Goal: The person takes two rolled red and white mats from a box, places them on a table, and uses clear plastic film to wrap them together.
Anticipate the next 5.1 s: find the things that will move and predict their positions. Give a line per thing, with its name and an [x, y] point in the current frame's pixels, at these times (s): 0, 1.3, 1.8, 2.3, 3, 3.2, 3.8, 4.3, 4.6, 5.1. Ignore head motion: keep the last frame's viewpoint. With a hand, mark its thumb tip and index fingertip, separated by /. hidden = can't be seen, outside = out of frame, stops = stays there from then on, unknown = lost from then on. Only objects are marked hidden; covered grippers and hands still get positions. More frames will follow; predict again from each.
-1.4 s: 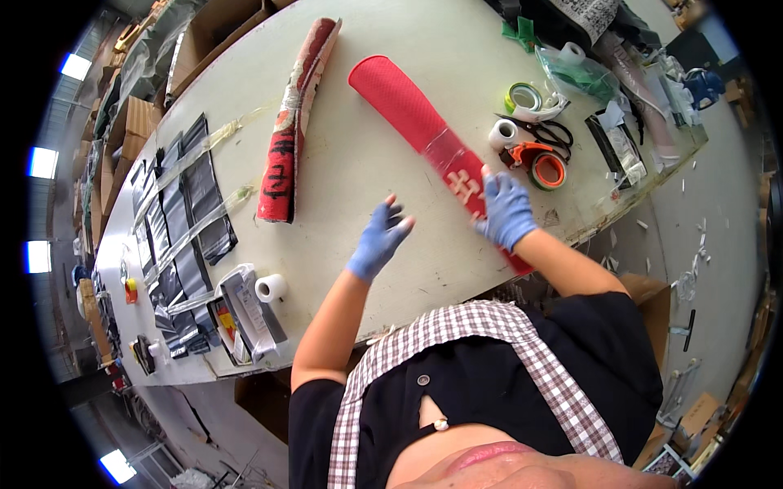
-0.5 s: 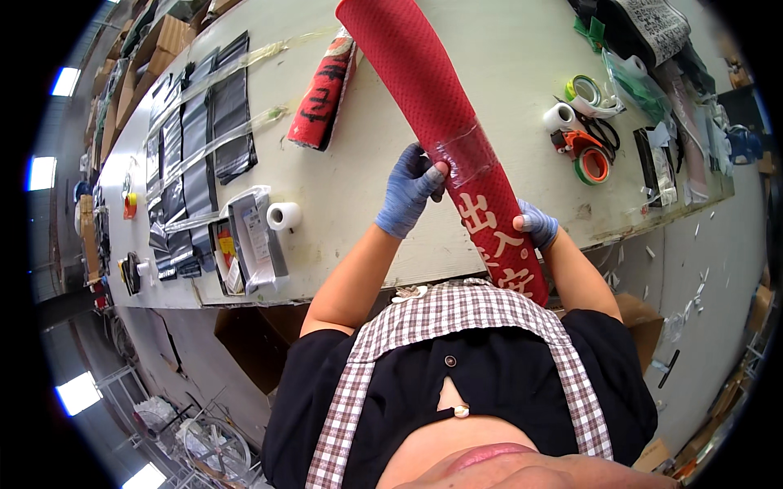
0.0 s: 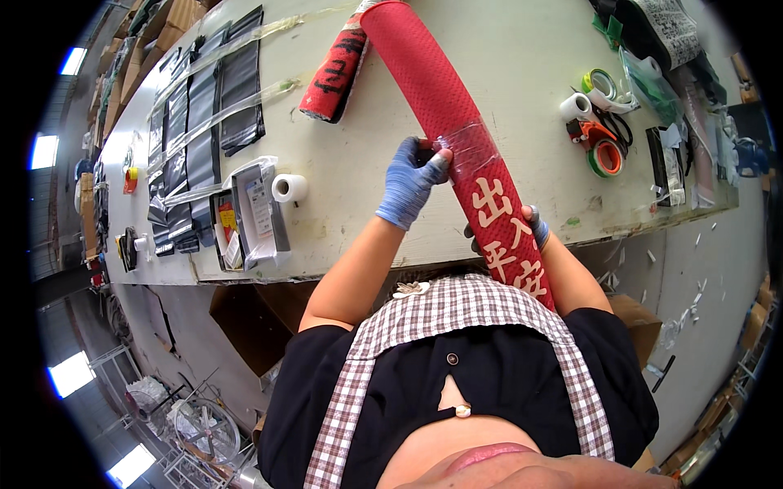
red mat with grey backing: [467, 149] [451, 168] [428, 186] [413, 189] [459, 164] [414, 171] [541, 83] [708, 142] [642, 39] outside
rolled red and white printed mat: [341, 61] [341, 61] [341, 61] [341, 61] [341, 61] [341, 61] [341, 61] [380, 34] [433, 78] [424, 111]
strip of clear stretch film: [467, 149] [461, 184] [289, 355] [266, 392] [212, 335] [228, 352] hidden hidden hidden hidden
left hand: [449, 150]/[436, 146] [401, 180]/[409, 181] [136, 449]/[138, 461] [262, 420]/[258, 417] [186, 343]/[183, 343] [230, 337]/[227, 335] [258, 186]/[239, 162] [384, 94]/[350, 84] [454, 140]/[468, 94] [481, 134]/[485, 117]
right hand: [529, 207]/[468, 209] [546, 207]/[534, 159] [505, 213]/[489, 152] [459, 193]/[439, 133] [495, 186]/[495, 135] [482, 188]/[482, 139] [614, 163]/[626, 115] [764, 202]/[762, 187] [740, 86]/[731, 63] [463, 1]/[456, 2]

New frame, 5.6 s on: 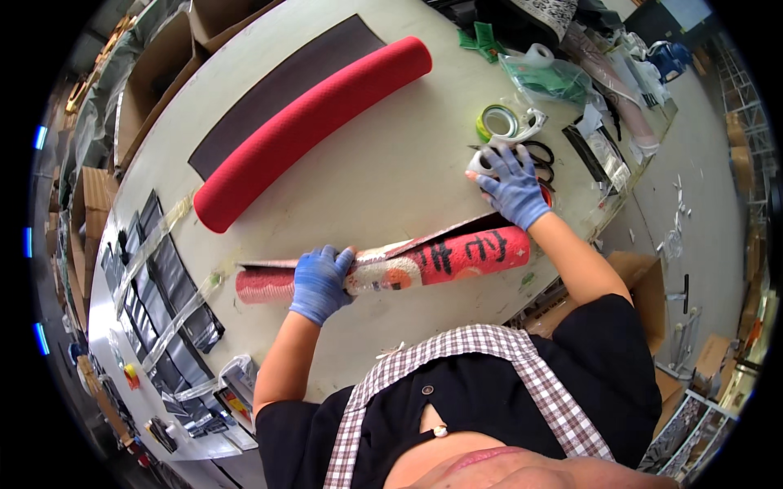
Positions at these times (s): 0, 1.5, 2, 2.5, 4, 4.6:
red mat with grey backing: [303, 116] [357, 219] [334, 240] [355, 257] [399, 296] [382, 285]
rolled red and white printed mat: [385, 267] [532, 198] [387, 286] [395, 344] [434, 370] [403, 332]
left hand: [352, 291]/[354, 250] [440, 303]/[410, 257] [396, 353]/[412, 342] [438, 361]/[440, 351] [351, 401]/[310, 393] [373, 355]/[358, 334]
right hand: [486, 191]/[473, 172] [623, 276]/[632, 219] [441, 276]/[399, 246] [444, 332]/[409, 307] [488, 350]/[471, 330] [444, 326]/[432, 297]

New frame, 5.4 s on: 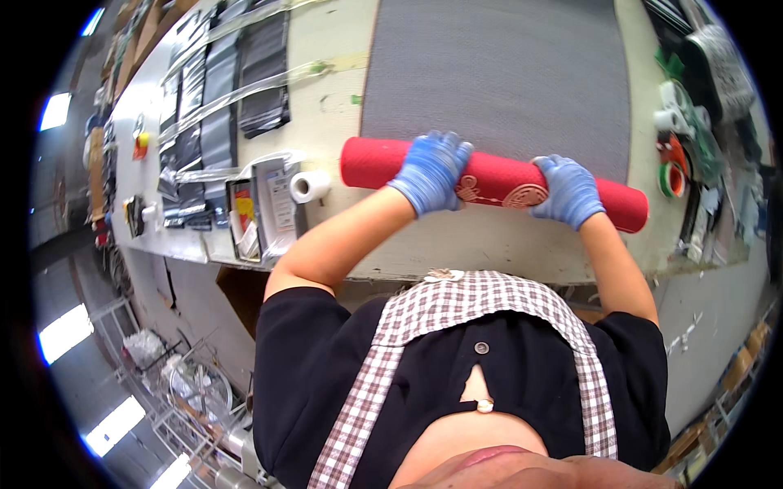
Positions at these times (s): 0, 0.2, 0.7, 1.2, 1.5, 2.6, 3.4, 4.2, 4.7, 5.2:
red mat with grey backing: [492, 141] [484, 152] [493, 155] [508, 110] [502, 59] [509, 122] [511, 208] [581, 270] [625, 291] [625, 291]
left hand: [458, 197]/[465, 147] [457, 201]/[456, 149] [449, 212]/[474, 167] [471, 125]/[492, 71] [480, 71]/[485, 30] [477, 146]/[476, 101] [447, 244]/[468, 186] [522, 295]/[566, 278] [547, 262]/[547, 252] [575, 182]/[586, 161]
right hand: [535, 208]/[540, 160] [534, 211]/[539, 163] [533, 206]/[536, 159] [531, 136]/[534, 101] [521, 77]/[535, 32] [541, 156]/[520, 109] [609, 186]/[626, 189] [580, 310]/[582, 309] [502, 320]/[498, 323] [470, 317]/[469, 318]

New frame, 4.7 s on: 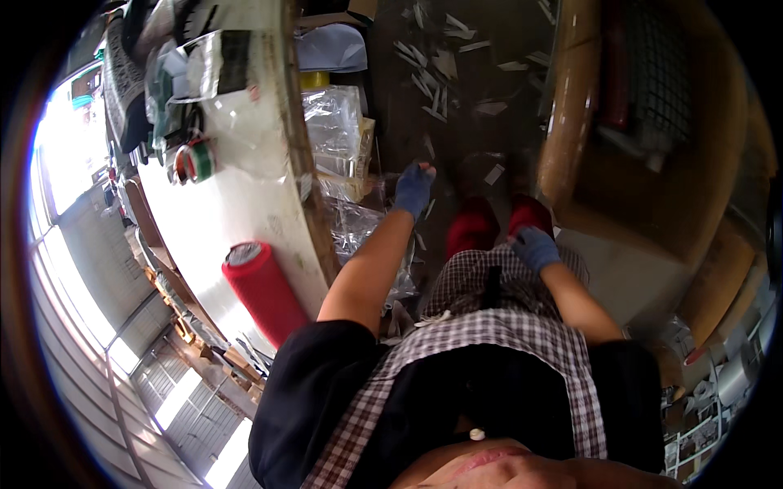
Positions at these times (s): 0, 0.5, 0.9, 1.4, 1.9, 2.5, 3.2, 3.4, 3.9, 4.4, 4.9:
large clear plastic sheet: [333, 128] [333, 128] [333, 128] [320, 106] [323, 108] [322, 104] [320, 109] [319, 109] [322, 107] [322, 102] [313, 106]
left hand: [432, 170]/[423, 165] [346, 120]/[312, 122] [335, 133]/[313, 121] [346, 124]/[328, 121] [324, 129]/[321, 133] [329, 128]/[320, 134] [334, 139]/[327, 142] [338, 137]/[332, 140] [310, 132]/[310, 134] [363, 192]/[328, 179] [266, 140]/[270, 132]
right hand: [508, 240]/[519, 239] [508, 265]/[512, 264] [508, 261]/[511, 259] [503, 259]/[507, 256] [494, 236]/[497, 234] [396, 139]/[395, 133] [346, 140]/[348, 132] [329, 121]/[331, 124] [341, 116]/[340, 119] [338, 111]/[336, 115] [353, 141]/[338, 128]

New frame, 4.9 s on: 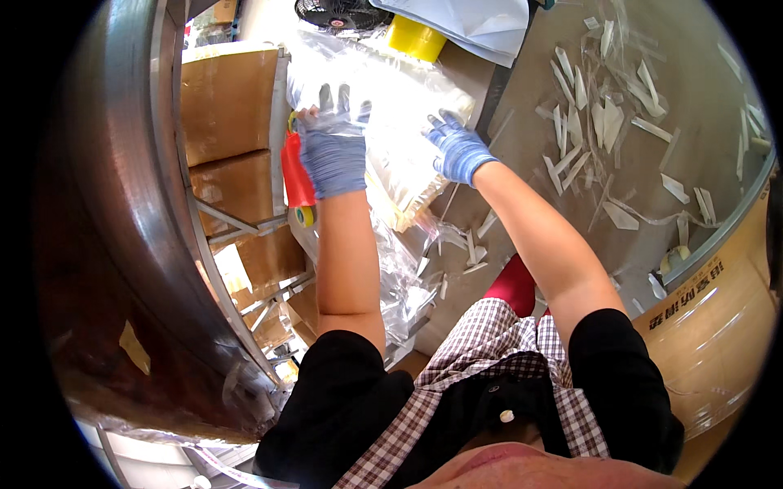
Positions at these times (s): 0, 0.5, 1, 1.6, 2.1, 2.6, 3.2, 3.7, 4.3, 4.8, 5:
large clear plastic sheet: [379, 110] [563, 170] [632, 266] [697, 438] hidden [141, 467] [163, 282] [217, 255] [221, 173] [193, 222] [203, 220]
left hand: [303, 109]/[313, 100] [572, 307]/[608, 300] [555, 318]/[605, 310] [452, 102]/[472, 91] unknown
right hand: [431, 157]/[420, 127] [458, 163]/[453, 144] [653, 276]/[643, 249] unknown

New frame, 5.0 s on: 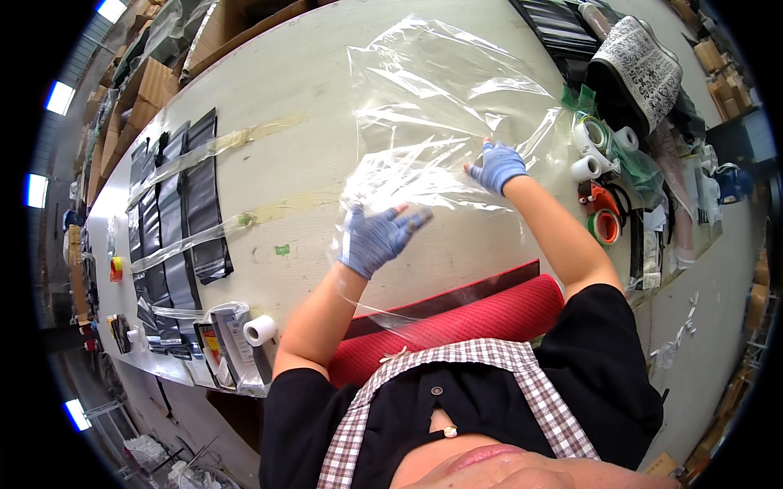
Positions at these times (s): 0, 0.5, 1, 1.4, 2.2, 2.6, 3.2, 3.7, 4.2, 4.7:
large clear plastic sheet: [440, 165] [406, 189] [382, 186] [385, 190] [382, 189] [379, 186] [339, 122] [400, 162] [404, 183] [393, 167]
left hand: [358, 192]/[402, 193] [279, 209]/[267, 187] [262, 238]/[268, 233] [283, 222]/[274, 203] [335, 120]/[322, 108] [326, 122]/[305, 108] [317, 264]/[336, 237] [293, 186]/[292, 189] [265, 191]/[249, 195] [331, 243]/[311, 210]
right hand: [465, 166]/[489, 143] [463, 192]/[488, 174] [435, 189]/[439, 154] [426, 197]/[432, 155] [406, 219]/[403, 176] [389, 252]/[378, 200] outside [545, 166]/[535, 169] [581, 174]/[605, 166] [498, 211]/[500, 173]

